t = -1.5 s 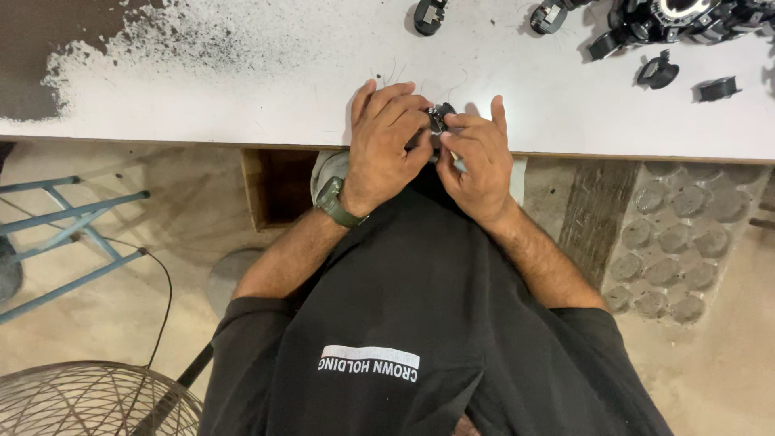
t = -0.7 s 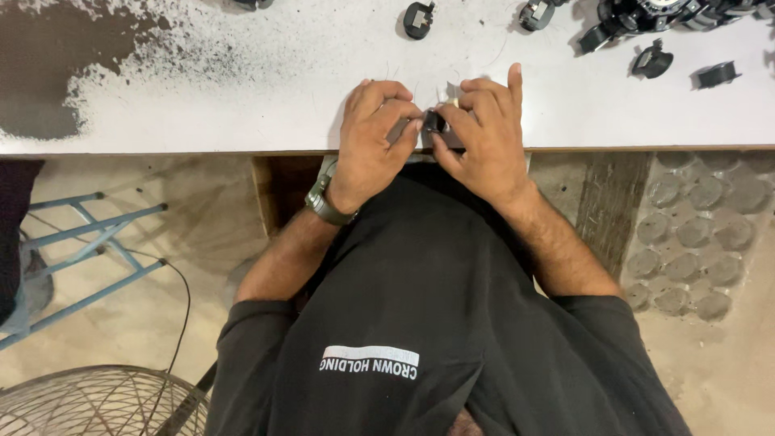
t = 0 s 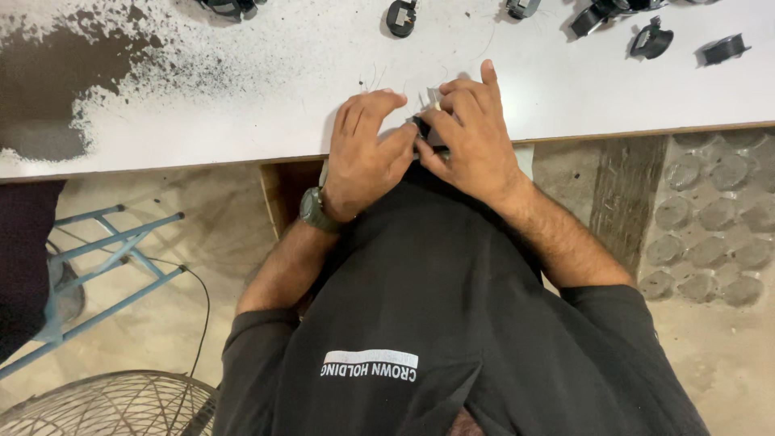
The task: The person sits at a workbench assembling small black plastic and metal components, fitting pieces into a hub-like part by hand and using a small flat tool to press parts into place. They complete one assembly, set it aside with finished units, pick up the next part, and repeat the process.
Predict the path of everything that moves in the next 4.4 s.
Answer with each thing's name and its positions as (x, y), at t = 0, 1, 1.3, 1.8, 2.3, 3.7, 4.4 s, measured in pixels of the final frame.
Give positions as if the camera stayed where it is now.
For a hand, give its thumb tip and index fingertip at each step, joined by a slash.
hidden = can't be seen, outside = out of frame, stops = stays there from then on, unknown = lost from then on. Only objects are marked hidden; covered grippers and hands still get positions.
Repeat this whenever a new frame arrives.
small flat blade tool with taped grip: (434, 99) (435, 156) (438, 155) (488, 92) (455, 84) (450, 155) (447, 163)
small black plastic bobbin: (421, 126) (416, 123) (419, 124) (469, 62) (497, 28) stops
small black plastic bobbin: (401, 17) (401, 17) (401, 17) (401, 17) (427, 109) (430, 121) (427, 121)
left hand: (405, 139)/(408, 128) (399, 132)/(390, 130) (400, 133)/(393, 133) (403, 64)/(384, 16) (435, 128)/(418, 96) (418, 140)/(417, 137) (414, 135)/(415, 134)
right hand: (424, 141)/(428, 116) (428, 147)/(425, 139) (429, 146)/(425, 138) (480, 104)/(476, 91) (433, 130)/(443, 97) (442, 146)/(442, 138) (440, 149)/(440, 146)

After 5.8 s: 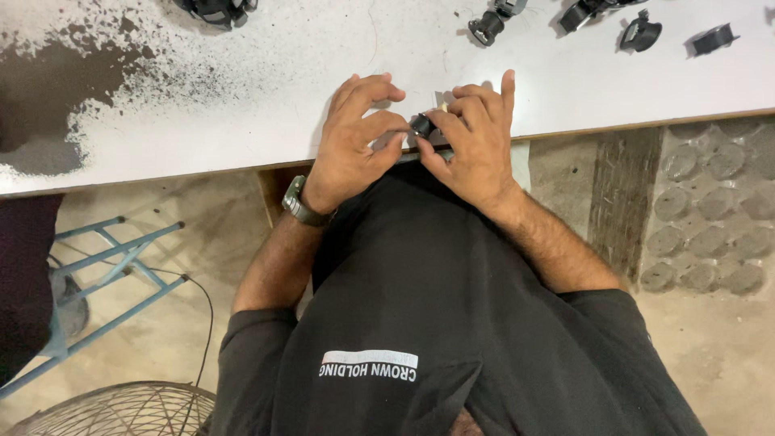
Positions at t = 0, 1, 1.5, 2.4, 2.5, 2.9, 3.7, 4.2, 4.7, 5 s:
small flat blade tool with taped grip: (442, 103) (440, 145) (444, 157) (580, 92) (707, 60) (562, 66) (562, 32) (551, 55) outside (342, 42)
small black plastic bobbin: (486, 28) (486, 28) (486, 28) (486, 28) outside (497, 17) (518, 30) hidden hidden hidden
small black plastic bobbin: (421, 125) (424, 127) (427, 126) (473, 89) hidden hidden hidden hidden hidden hidden
small black plastic bobbin: (510, 5) (510, 5) (510, 5) (510, 5) outside hidden hidden hidden hidden hidden
small black plastic bobbin: (639, 33) (639, 33) (639, 33) (639, 33) (639, 33) (516, 61) (510, 74) hidden hidden hidden
small black plastic bobbin: (712, 40) (712, 40) (712, 40) (712, 40) (712, 40) (564, 44) hidden hidden hidden hidden
left hand: (400, 138)/(402, 130) (407, 133)/(402, 127) (413, 136)/(407, 132) (481, 105)/(476, 34) (516, 74)/outside (502, 91)/(508, 20) (509, 88)/(518, 43) unknown
right hand: (422, 141)/(430, 116) (433, 146)/(432, 138) (434, 149)/(434, 145) (574, 103)/(589, 93) (687, 70)/(694, 68) (571, 73)/(571, 69) (569, 45)/(564, 25) (549, 62)/(548, 54) outside (347, 47)/(337, 16)

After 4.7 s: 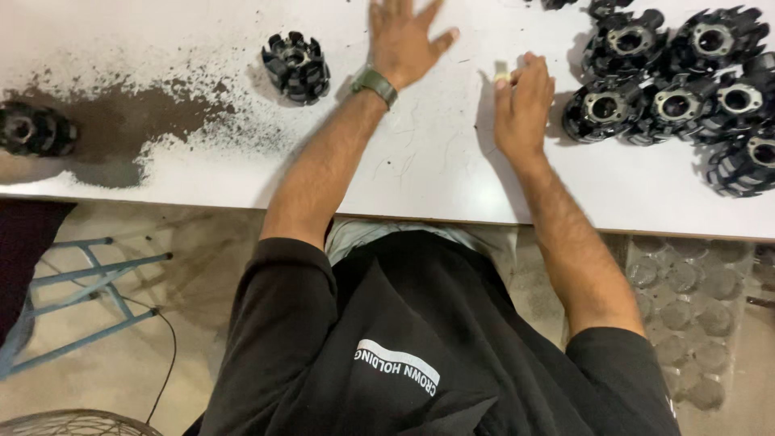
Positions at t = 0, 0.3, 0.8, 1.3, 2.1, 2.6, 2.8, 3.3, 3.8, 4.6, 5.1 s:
small flat blade tool with taped grip: (501, 74) (389, 138) (365, 199) (483, 173) (492, 196) (459, 205) (461, 208) (457, 208) (457, 211) (466, 201) (465, 201)
black stator with metal hub: (295, 67) (295, 67) (295, 67) (295, 67) (434, 191) stops
right hand: (498, 77)/(511, 61) (392, 142)/(389, 119) (368, 209)/(364, 207) (482, 181)/(484, 181) (491, 206)/(508, 194) (457, 207)/(465, 197) (455, 207)/(461, 198) (453, 205)/(457, 197) (451, 210)/(455, 200) (460, 197)/(467, 192) (457, 196)/(463, 193)

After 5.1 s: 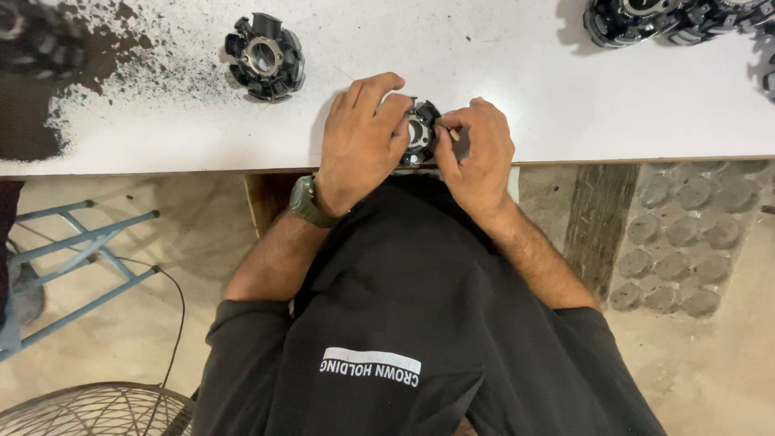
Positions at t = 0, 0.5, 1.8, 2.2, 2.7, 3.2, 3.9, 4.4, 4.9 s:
small flat blade tool with taped grip: (452, 133) (448, 151) (490, 72) (481, 123) (435, 151) (433, 148) (431, 150) (426, 151) (443, 150)
black stator with metal hub: (412, 131) (422, 141) (470, 57) (508, 31) stops
black stator with metal hub: (264, 57) (264, 57) (265, 57) (378, 129) (403, 130) (404, 134) (404, 134) (403, 138) (401, 140)
left hand: (403, 121)/(404, 105) (406, 129)/(408, 112) (323, 84)/(258, 16) (392, 155)/(376, 60) (409, 143)/(402, 128) (407, 145)/(402, 135) (405, 138)/(397, 136) (403, 138)/(396, 137) (394, 137)/(381, 127)
right hand: (442, 127)/(448, 123) (438, 144)/(442, 138) (477, 77)/(483, 70) (480, 131)/(493, 123) (430, 151)/(437, 141) (429, 146)/(430, 139) (424, 147)/(426, 139) (425, 148)/(423, 139) (436, 144)/(438, 138)

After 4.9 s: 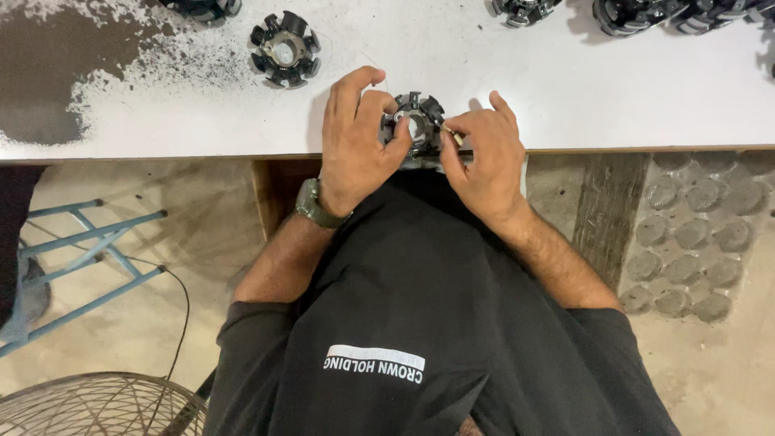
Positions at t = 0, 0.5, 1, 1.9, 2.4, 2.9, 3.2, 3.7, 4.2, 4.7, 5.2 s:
small flat blade tool with taped grip: (454, 136) (451, 127) (451, 124) (440, 141) (501, 77) (458, 127) (434, 134) (433, 133) (437, 136) (436, 134) (443, 124)
black stator with metal hub: (413, 125) (417, 120) (426, 119) (419, 120) (469, 69) (498, 46) stops
black stator with metal hub: (285, 50) (285, 50) (285, 50) (285, 50) (289, 47) (399, 123) (402, 119) stops
left hand: (405, 123)/(393, 111) (406, 115)/(401, 101) (404, 121)/(408, 110) (402, 127)/(399, 120) (351, 80)/(306, 48) (420, 154)/(397, 100) (405, 128)/(398, 111) (405, 132)/(400, 124) (404, 126)/(395, 126) (397, 123)/(387, 115) (394, 117)/(388, 101)
right hand: (447, 130)/(449, 123) (443, 124)/(445, 115) (442, 123)/(445, 114) (433, 134)/(434, 127) (483, 76)/(487, 70) (458, 133)/(464, 125) (432, 135)/(435, 124) (425, 130)/(425, 120) (429, 132)/(428, 123) (432, 129)/(431, 120) (434, 123)/(435, 112)

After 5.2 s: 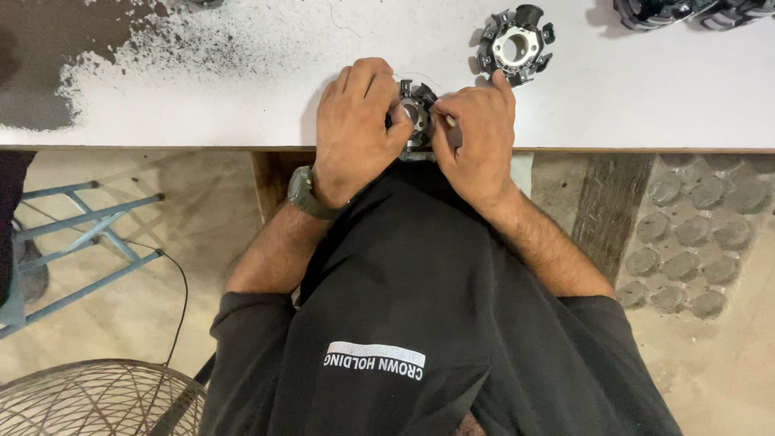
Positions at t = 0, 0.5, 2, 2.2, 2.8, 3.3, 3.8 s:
small flat blade tool with taped grip: (448, 120) (446, 119) (486, 85) (520, 24) (508, 106) (466, 121) (443, 128)
black stator with metal hub: (515, 46) (515, 46) (515, 46) outside outside outside hidden
black stator with metal hub: (411, 117) (409, 116) (461, 79) (498, 14) stops
black stator with metal hub: hidden outside hidden hidden (379, 94) (406, 102) (409, 110)
left hand: (398, 110)/(392, 93) (396, 118)/(397, 107) (272, 12)/outside unknown
right hand: (439, 117)/(441, 107) (438, 115)/(438, 104) (479, 78)/(479, 71) (513, 27)/(513, 15) (507, 113)/(519, 103) (469, 128)/(478, 116) (435, 125)/(437, 112)

